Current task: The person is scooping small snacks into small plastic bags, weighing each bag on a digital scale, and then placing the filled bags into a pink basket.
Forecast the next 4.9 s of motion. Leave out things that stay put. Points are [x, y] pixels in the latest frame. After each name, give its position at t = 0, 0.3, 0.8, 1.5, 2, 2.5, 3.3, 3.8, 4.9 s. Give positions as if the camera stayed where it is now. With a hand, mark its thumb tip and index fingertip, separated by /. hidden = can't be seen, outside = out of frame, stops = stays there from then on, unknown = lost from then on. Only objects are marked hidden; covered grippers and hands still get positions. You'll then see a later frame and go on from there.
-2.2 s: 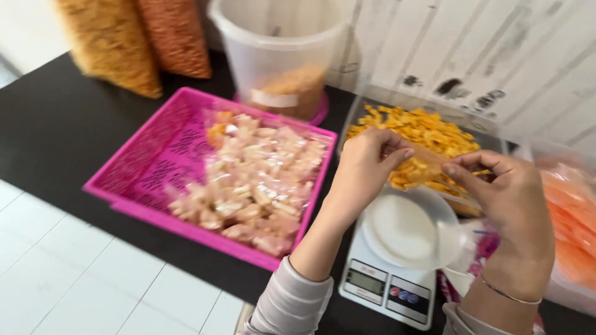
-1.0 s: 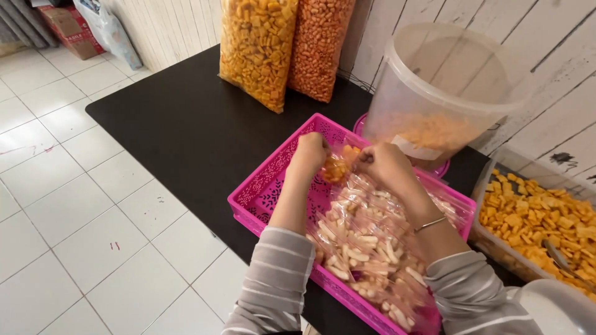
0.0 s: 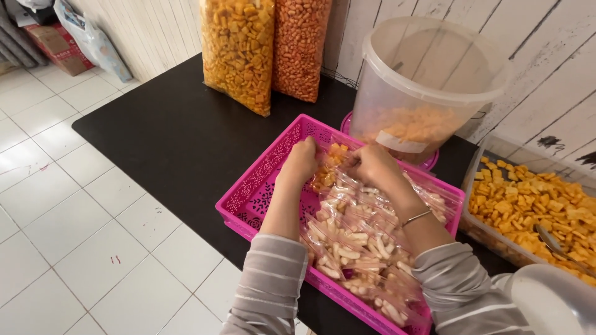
left hand: [322, 158]/[313, 151] [337, 155]/[334, 150] [437, 208]/[436, 204] outside outside outside outside outside outside/[594, 235]
right hand: [346, 174]/[344, 173] [350, 170]/[352, 166] [447, 219]/[445, 218] outside outside outside outside outside outside

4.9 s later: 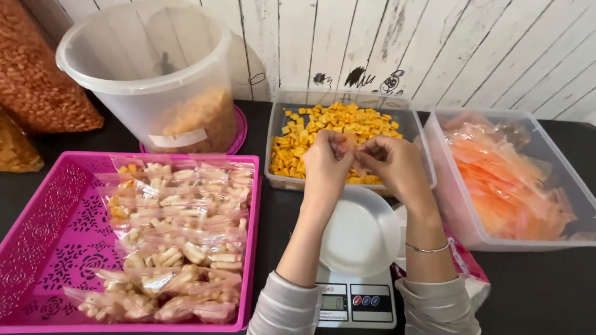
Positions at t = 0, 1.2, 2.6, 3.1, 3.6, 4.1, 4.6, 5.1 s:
small clear zip bag: [352, 152] [355, 154] [328, 138] [331, 143] [332, 146] [336, 149] [337, 146] [328, 134]
metal spoon: hidden hidden [399, 139] [383, 153] [406, 142] [374, 131] [380, 118] [403, 115]
left hand: [349, 149]/[341, 144] [357, 166]/[356, 146] [344, 151]/[326, 116] [345, 158]/[331, 128] [346, 163]/[333, 134] [349, 163]/[340, 132] [349, 157]/[339, 130] [348, 141]/[332, 116]
right hand: [354, 160]/[356, 156] [356, 158]/[353, 152] [413, 127]/[411, 134] [400, 141]/[397, 143] [433, 132]/[430, 131] [394, 120]/[392, 119] [405, 112]/[403, 110] [433, 113]/[431, 111]

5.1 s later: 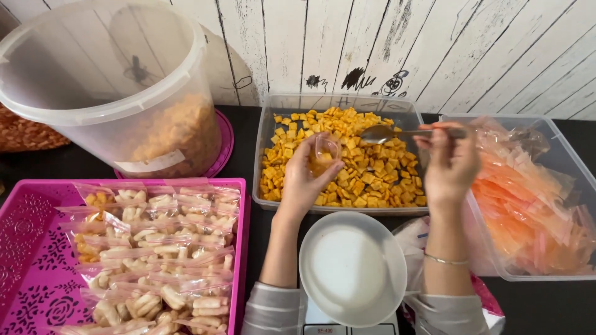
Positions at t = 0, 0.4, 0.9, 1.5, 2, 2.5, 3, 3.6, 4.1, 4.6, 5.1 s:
metal spoon: [410, 133] [385, 148] [370, 158] [407, 152] [387, 148] [380, 141] [378, 141] [375, 159] [397, 150] [379, 145] [372, 146]
right hand: [445, 131]/[443, 128] [410, 141]/[406, 141] [386, 147]/[380, 149] [438, 141]/[437, 139] [418, 138]/[418, 132] [412, 136]/[410, 133] [417, 138]/[411, 136] [393, 146]/[390, 148] [435, 138]/[432, 137] [407, 135]/[406, 133] [400, 146]/[400, 139]

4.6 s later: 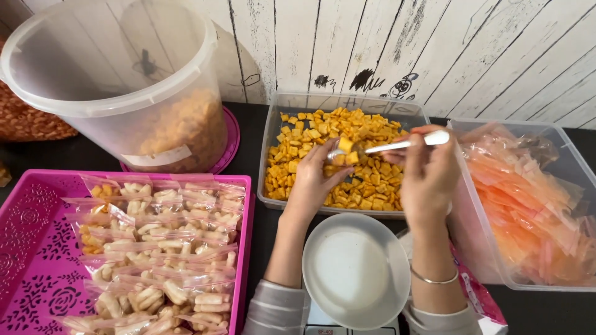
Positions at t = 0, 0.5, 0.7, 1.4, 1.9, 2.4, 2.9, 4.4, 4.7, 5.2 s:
small clear zip bag: [335, 165] [334, 164] [334, 163] [335, 164] [333, 173] [328, 162] [331, 168] [333, 178] [342, 179] [355, 180]
metal spoon: [388, 147] [381, 147] [393, 143] [380, 147] [385, 149] [426, 135] [403, 140] [391, 172] [387, 181] [387, 181]
left hand: [352, 171]/[339, 140] [349, 167]/[337, 138] [348, 166]/[336, 138] [351, 167]/[336, 131] [333, 154]/[331, 149] [317, 146]/[318, 144] [323, 147]/[326, 145] [338, 153]/[334, 148] [341, 157]/[333, 147] [352, 176]/[345, 169]
right hand: [418, 137]/[416, 136] [411, 148]/[412, 141] [431, 146]/[427, 140] [407, 150]/[406, 142] [418, 149]/[415, 144] [473, 135]/[477, 132] [445, 142]/[445, 139] [409, 174]/[421, 168] [363, 181]/[369, 157] [374, 163]/[372, 165]

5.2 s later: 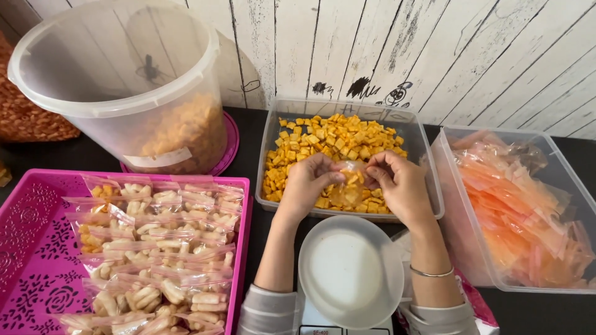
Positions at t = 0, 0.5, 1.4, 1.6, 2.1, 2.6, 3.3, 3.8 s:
small clear zip bag: [349, 182] [349, 177] [352, 180] [348, 180] [349, 177] [350, 185] [358, 174] [353, 181]
left hand: [346, 179]/[340, 172] [348, 176]/[344, 160] [348, 168]/[348, 171] [353, 166]/[350, 167] [351, 162]/[349, 159] [347, 166]/[345, 164] [351, 163]/[347, 158] [354, 160]/[349, 160]
right hand: [367, 166]/[366, 168] [357, 174]/[361, 161] [362, 165]/[363, 171] [361, 166]/[361, 170] [352, 163]/[351, 159] [353, 169]/[356, 167] [370, 158]/[372, 156] [364, 161]/[364, 165]

